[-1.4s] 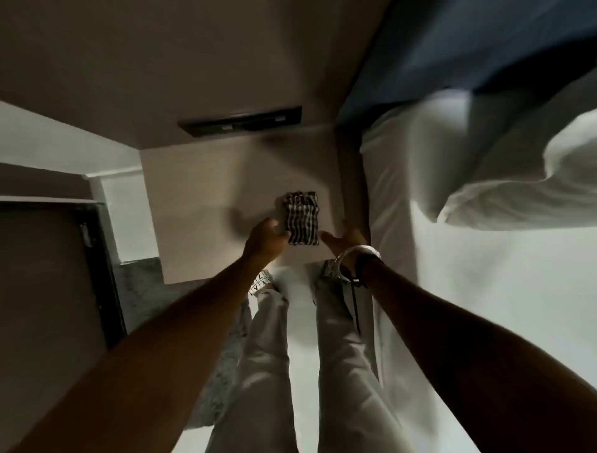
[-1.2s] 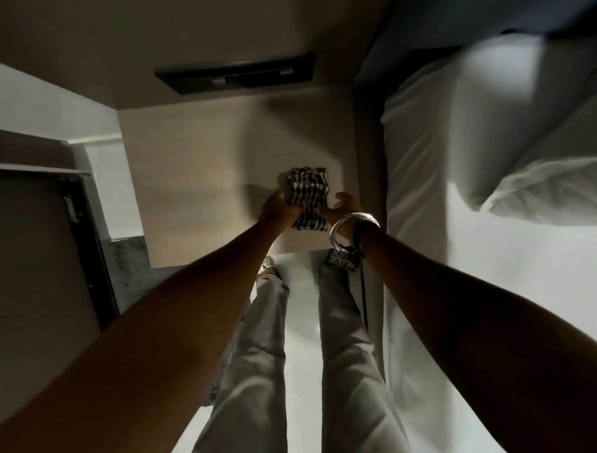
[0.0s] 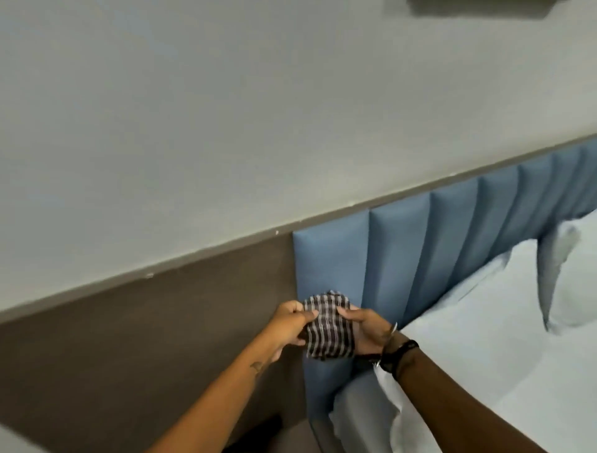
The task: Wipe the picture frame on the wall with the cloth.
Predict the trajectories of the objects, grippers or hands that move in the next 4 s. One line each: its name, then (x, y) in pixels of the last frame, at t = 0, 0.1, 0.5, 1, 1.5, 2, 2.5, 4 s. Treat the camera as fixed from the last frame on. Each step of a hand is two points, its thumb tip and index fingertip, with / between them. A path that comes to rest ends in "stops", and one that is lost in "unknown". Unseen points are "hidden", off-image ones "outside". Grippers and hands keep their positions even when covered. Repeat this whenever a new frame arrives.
black and white checkered cloth: (328, 325) (346, 301) (440, 169) outside outside outside outside outside
left hand: (317, 311)/(312, 315) (330, 286)/(324, 291) (355, 98)/(352, 74) outside outside outside outside outside
right hand: (333, 308)/(321, 303) (358, 284)/(337, 288) (484, 133)/(452, 138) outside outside outside outside outside

